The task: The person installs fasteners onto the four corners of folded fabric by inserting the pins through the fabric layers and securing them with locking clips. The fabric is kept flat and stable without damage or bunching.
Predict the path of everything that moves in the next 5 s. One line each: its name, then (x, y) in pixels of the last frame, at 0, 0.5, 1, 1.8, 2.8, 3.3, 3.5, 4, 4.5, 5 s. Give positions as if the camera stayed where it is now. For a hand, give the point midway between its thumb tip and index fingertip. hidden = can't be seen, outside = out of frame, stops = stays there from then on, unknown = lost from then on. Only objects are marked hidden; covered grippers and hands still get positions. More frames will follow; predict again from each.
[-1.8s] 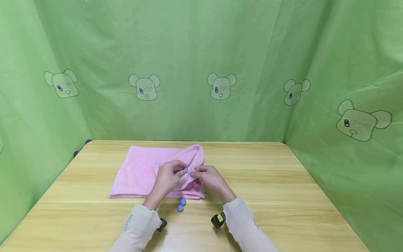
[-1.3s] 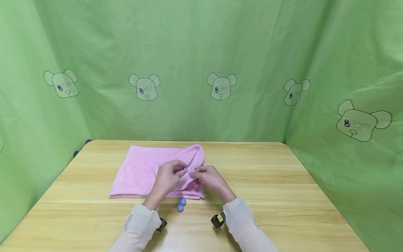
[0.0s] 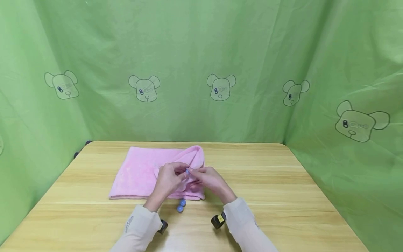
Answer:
left hand: (198, 170) (199, 170) (199, 170) (198, 176) (177, 170) (204, 189) (203, 191) (198, 181) (198, 176) (200, 175)
right hand: (198, 173) (199, 172) (199, 172) (200, 171) (210, 168) (208, 169) (207, 171) (206, 177) (206, 173) (205, 171)

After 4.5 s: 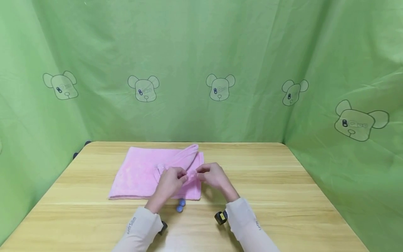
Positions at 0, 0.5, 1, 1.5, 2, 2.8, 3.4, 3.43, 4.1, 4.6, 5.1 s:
right hand: (206, 173) (205, 171) (214, 176) (217, 184) (218, 182) (210, 180) (205, 179) (205, 179) (203, 179) (204, 179) (201, 182)

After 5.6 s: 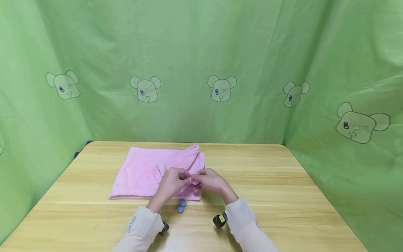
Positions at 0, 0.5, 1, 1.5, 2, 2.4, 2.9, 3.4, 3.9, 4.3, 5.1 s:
blue round fastener clip: (181, 209) (181, 209) (181, 209) (181, 209) (181, 197) (182, 188) (183, 177) (185, 173) (186, 174) (186, 174) (190, 173)
left hand: (202, 178) (202, 179) (200, 181) (193, 201) (193, 205) (193, 194) (195, 176) (196, 173) (197, 172) stops

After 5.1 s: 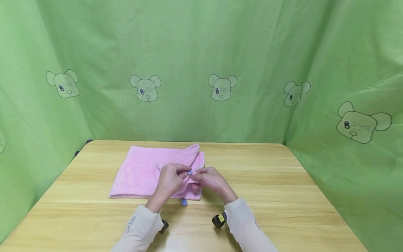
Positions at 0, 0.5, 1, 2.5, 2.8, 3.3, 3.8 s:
blue round fastener clip: (190, 173) (189, 172) (190, 171) (182, 163) (164, 162) hidden hidden
left hand: (200, 171) (199, 168) (200, 174) (191, 169) (177, 168) (173, 169) (188, 170)

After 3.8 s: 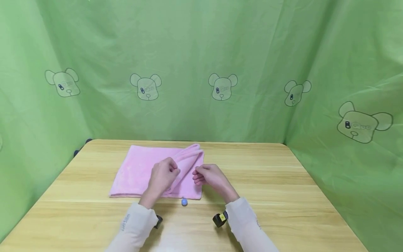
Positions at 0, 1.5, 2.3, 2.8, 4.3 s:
left hand: (189, 170) (200, 179) (198, 180) stops
right hand: (204, 170) (204, 178) (203, 174) (213, 168) (219, 184)

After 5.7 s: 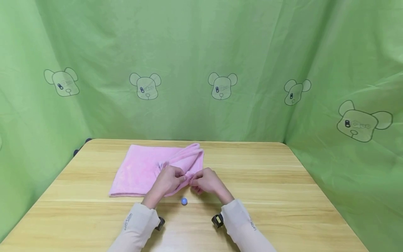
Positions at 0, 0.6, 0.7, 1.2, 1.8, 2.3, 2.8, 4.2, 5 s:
blue round fastener clip: (184, 201) (184, 201) (184, 201) (184, 201) (184, 201) (184, 201) (184, 201) hidden (182, 174)
left hand: (197, 178) (197, 177) (199, 178) (198, 179) (199, 178) (199, 179) (195, 183) (195, 199) (193, 174)

